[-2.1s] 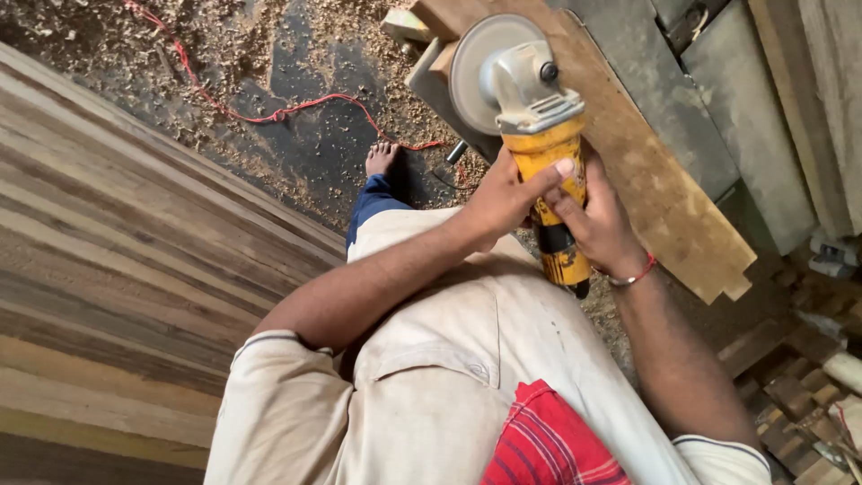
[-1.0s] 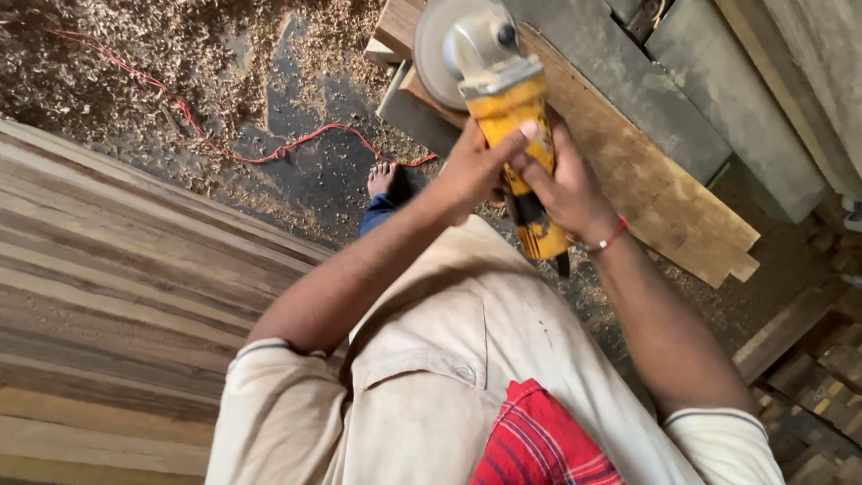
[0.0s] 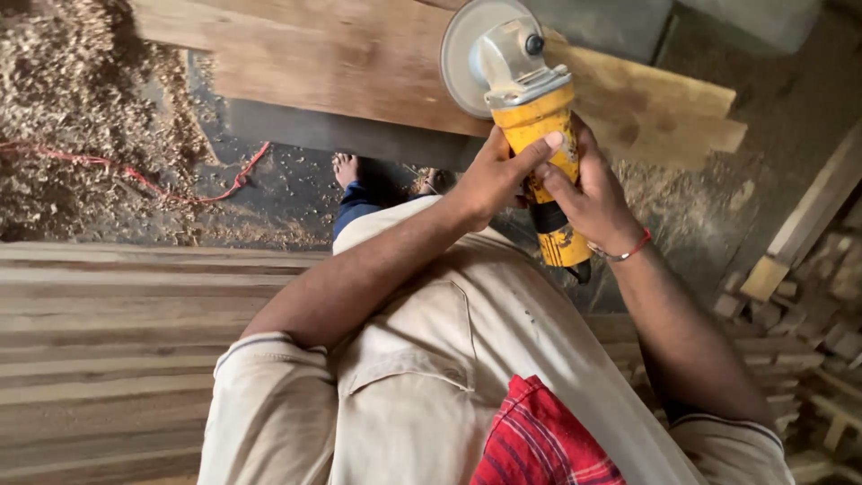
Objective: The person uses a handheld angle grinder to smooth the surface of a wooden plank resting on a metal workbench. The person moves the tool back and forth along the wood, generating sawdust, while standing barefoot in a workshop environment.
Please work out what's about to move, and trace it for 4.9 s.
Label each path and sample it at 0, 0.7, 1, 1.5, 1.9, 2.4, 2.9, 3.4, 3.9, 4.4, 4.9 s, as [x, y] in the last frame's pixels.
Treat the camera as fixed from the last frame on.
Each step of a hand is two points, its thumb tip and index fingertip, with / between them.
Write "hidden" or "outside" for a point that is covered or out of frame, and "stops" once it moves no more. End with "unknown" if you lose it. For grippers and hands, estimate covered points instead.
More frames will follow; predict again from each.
yellow angle grinder: [533, 121] [564, 136] [369, 106] [428, 133] [476, 109] [488, 118] [467, 100] [474, 123] [455, 117] [406, 84] [548, 129]
left hand: [552, 139]/[543, 121] [592, 155]/[584, 133] [388, 122]/[387, 108] [451, 150]/[449, 121] [500, 130]/[498, 111] [506, 128]/[495, 111] [486, 123]/[477, 112] [495, 136]/[486, 109] [482, 137]/[476, 118] [423, 109]/[421, 96] [564, 154]/[558, 127]
right hand: [542, 168]/[557, 110] [568, 181]/[587, 128] [393, 152]/[386, 93] [446, 176]/[447, 121] [497, 155]/[499, 104] [500, 155]/[502, 95] [489, 147]/[495, 86] [486, 161]/[486, 98] [477, 161]/[479, 102] [434, 131]/[442, 68] [549, 174]/[558, 124]

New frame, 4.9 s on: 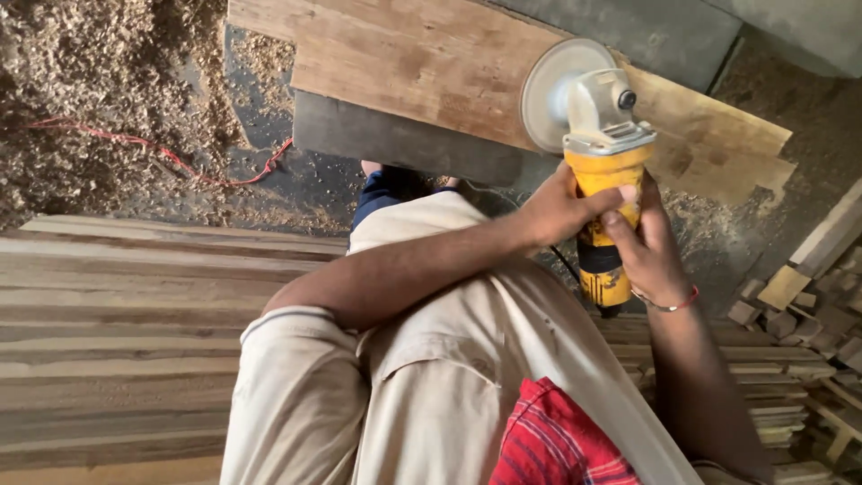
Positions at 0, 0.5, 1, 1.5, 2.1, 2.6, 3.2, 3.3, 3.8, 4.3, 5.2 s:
yellow angle grinder: [606, 164] [376, 116] [440, 142] [469, 154] [443, 134] [462, 147] [442, 111] [496, 116] [641, 178] [429, 132] [437, 164]
left hand: [621, 192]/[617, 160] [404, 135]/[392, 115] [468, 166]/[472, 152] [495, 177]/[500, 158] [467, 157]/[463, 135] [485, 166]/[489, 139] [466, 133]/[465, 110] [525, 145]/[529, 128] [661, 203]/[661, 178] [454, 157]/[446, 133] [462, 185]/[464, 155]
right hand: [603, 214]/[618, 162] [410, 170]/[403, 93] [456, 194]/[464, 121] [484, 202]/[490, 131] [462, 183]/[463, 118] [473, 193]/[478, 135] [462, 167]/[475, 100] [511, 175]/[526, 110] [640, 221]/[653, 170] [448, 184]/[450, 123] [459, 221]/[462, 142]

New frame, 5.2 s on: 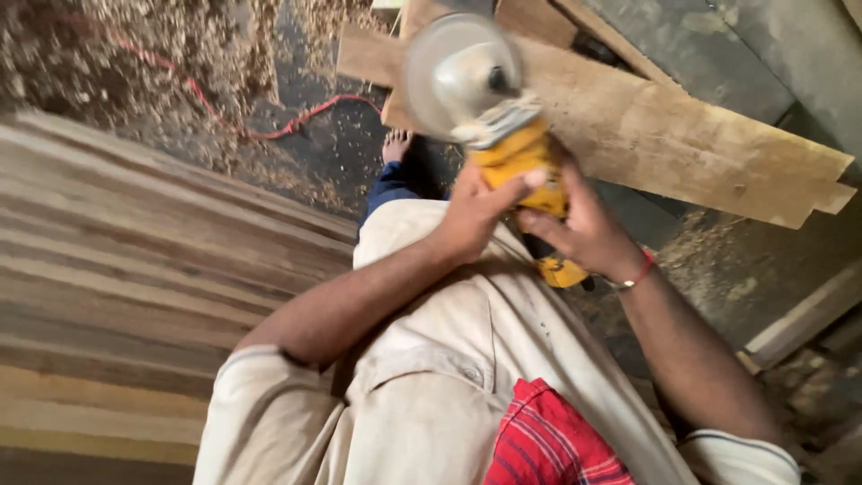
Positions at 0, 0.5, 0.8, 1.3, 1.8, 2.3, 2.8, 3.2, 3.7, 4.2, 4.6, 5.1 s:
yellow angle grinder: [510, 154] [516, 168] [454, 149] [592, 175] [393, 121] [554, 169] [617, 170] [524, 58] [573, 116] [586, 123] [555, 84] [706, 181]
left hand: [534, 180]/[539, 150] [542, 192]/[546, 158] [478, 170]/[480, 140] [615, 200]/[622, 170] [413, 143]/[427, 120] [578, 191]/[585, 163] [640, 196]/[642, 168] [550, 71]/[558, 54] [603, 146]/[608, 121] [615, 152]/[622, 128] [578, 111]/[582, 87] [731, 206]/[729, 191]
right hand: [522, 216]/[540, 136] [528, 227]/[541, 149] [476, 212]/[485, 137] [591, 236]/[609, 163] [424, 180]/[441, 95] [561, 227]/[576, 156] [615, 230]/[627, 165] [540, 121]/[553, 47] [585, 188]/[595, 117] [590, 193]/[611, 118] [555, 168]/[587, 86] [699, 238]/[718, 183]

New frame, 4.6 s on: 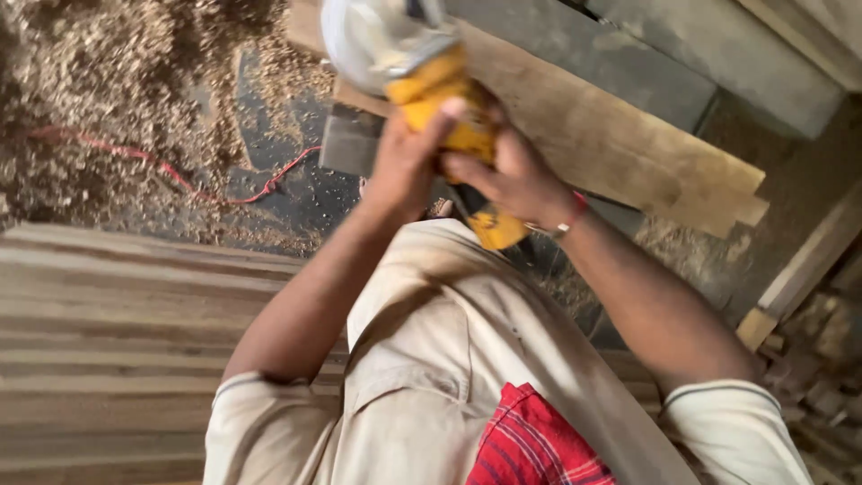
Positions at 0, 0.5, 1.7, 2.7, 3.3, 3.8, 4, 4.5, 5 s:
yellow angle grinder: [430, 92] [601, 150] [547, 144] [467, 114] [596, 127] [662, 163] [624, 142] [457, 95] [369, 66]
left hand: [449, 111]/[456, 90] [627, 169]/[628, 156] [568, 163]/[572, 145] [479, 132]/[480, 112] [613, 141]/[610, 135] [676, 189]/[652, 173] [639, 168]/[616, 153] [480, 117]/[468, 101] [393, 91]/[395, 75]
right hand: [452, 165]/[464, 88] [603, 204]/[614, 150] [550, 200]/[566, 137] [464, 171]/[484, 106] [592, 177]/[615, 126] [662, 205]/[665, 169] [617, 193]/[626, 156] [461, 167]/[481, 101] [386, 148]/[416, 55]

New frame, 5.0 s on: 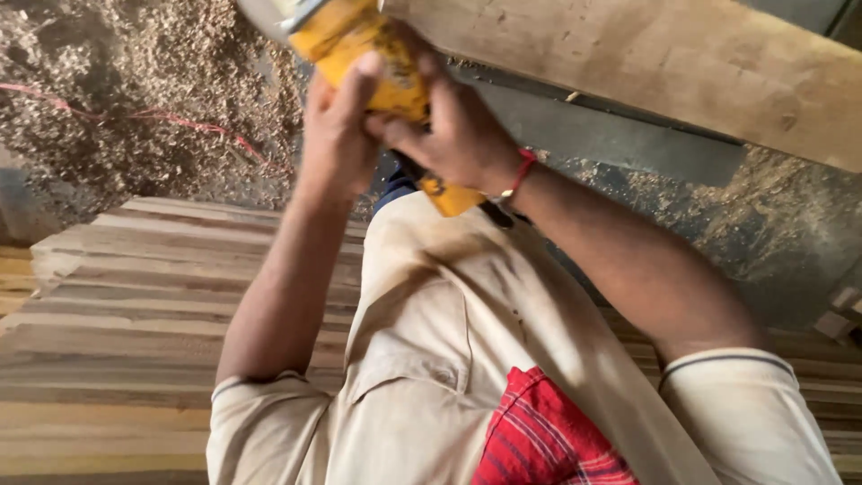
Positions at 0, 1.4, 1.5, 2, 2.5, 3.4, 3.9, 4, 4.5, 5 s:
yellow angle grinder: [343, 40] [657, 42] [611, 2] [535, 28] [759, 163] [765, 158] [755, 171] [747, 163] [640, 76] [689, 124]
left hand: [366, 67]/[377, 46] [587, 190]/[555, 118] [575, 137]/[556, 95] [557, 64]/[567, 50] [766, 192]/[743, 175] [755, 183]/[730, 161] [733, 199]/[716, 179] [729, 195]/[703, 168] [644, 109]/[620, 89] [689, 151]/[675, 137]
right hand: [374, 128]/[398, 20] [645, 102]/[671, 44] [604, 75]/[628, 8] [543, 124]/[580, 33] [737, 219]/[778, 170] [747, 226]/[758, 179] [743, 233]/[745, 190] [748, 234]/[747, 185] [625, 169]/[658, 104] [681, 210]/[707, 148]

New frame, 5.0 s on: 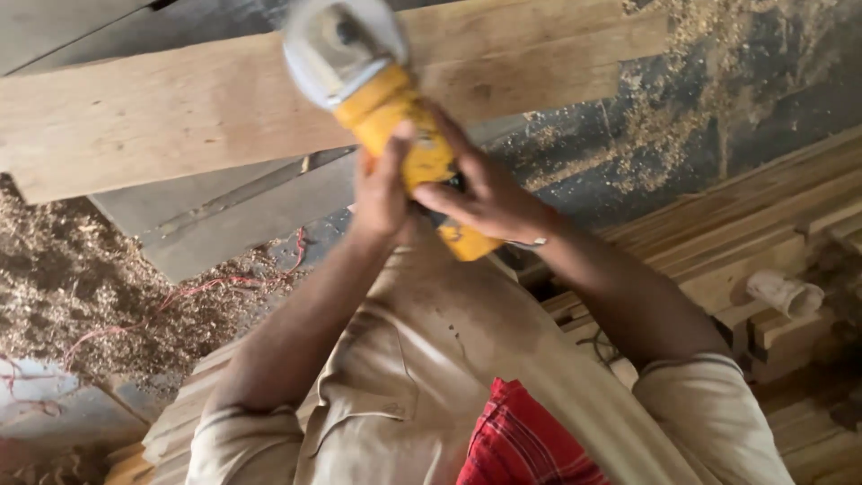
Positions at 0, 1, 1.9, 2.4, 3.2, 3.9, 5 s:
yellow angle grinder: [380, 108] [440, 111] [361, 126] [612, 120] [584, 138] [344, 156] [419, 163]
left hand: [402, 127]/[411, 104] [465, 137]/[448, 111] [392, 147]/[396, 122] [634, 153]/[613, 130] [615, 163]/[594, 138] [374, 175]/[363, 147] [454, 181]/[442, 146]
right hand: [421, 191]/[427, 102] [455, 196]/[470, 117] [394, 211]/[396, 119] [616, 203]/[641, 133] [588, 215]/[612, 150] [374, 240]/[376, 145] [457, 238]/[445, 157]

